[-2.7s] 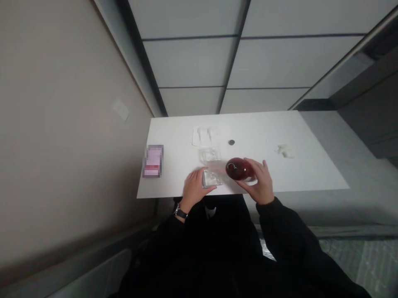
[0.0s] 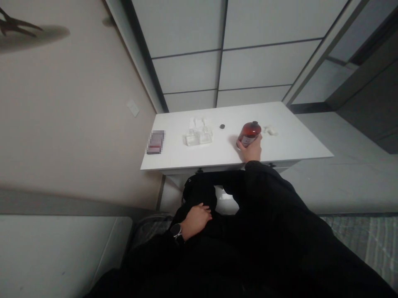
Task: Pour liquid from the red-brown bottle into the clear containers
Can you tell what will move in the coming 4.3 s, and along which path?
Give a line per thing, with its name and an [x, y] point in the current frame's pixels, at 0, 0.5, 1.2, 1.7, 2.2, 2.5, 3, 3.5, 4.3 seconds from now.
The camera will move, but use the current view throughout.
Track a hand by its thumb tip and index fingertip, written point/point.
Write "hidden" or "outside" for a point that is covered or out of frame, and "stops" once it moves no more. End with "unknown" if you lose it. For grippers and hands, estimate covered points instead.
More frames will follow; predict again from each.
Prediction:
red-brown bottle: [249, 135] [247, 133] [244, 137] [230, 119] [225, 124] [222, 121] stops
right hand: [237, 142]/[255, 131] [236, 141]/[254, 131] [232, 139]/[249, 135] [221, 126]/[233, 115] [225, 129]/[228, 114] [226, 126]/[223, 109] [227, 125]/[220, 109] [228, 123]/[222, 113] [229, 122]/[222, 114]

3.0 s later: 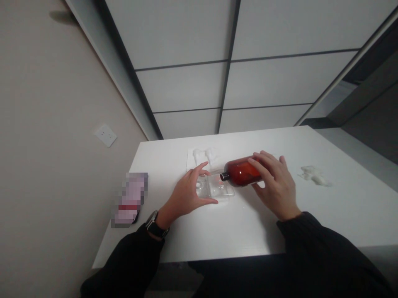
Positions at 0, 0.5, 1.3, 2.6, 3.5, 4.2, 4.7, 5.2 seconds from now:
red-brown bottle: [247, 171] [248, 170] [251, 169] [253, 170] [254, 170] stops
left hand: [218, 203]/[208, 163] [186, 171]/[190, 162] [182, 167]/[188, 165] [171, 163]/[164, 187] stops
right hand: [255, 175]/[249, 158] [256, 172]/[249, 161] [258, 171]/[250, 162] [260, 171]/[250, 159] stops

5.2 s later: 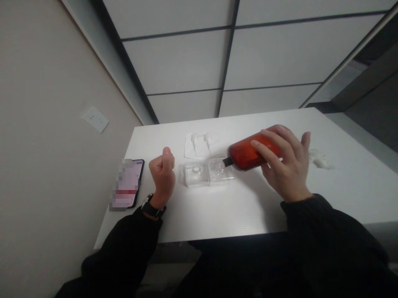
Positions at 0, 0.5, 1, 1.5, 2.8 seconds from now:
right hand: [265, 151]/[250, 141] [265, 152]/[251, 140] [263, 154]/[249, 141] [266, 152]/[249, 141] [261, 148]/[238, 141]

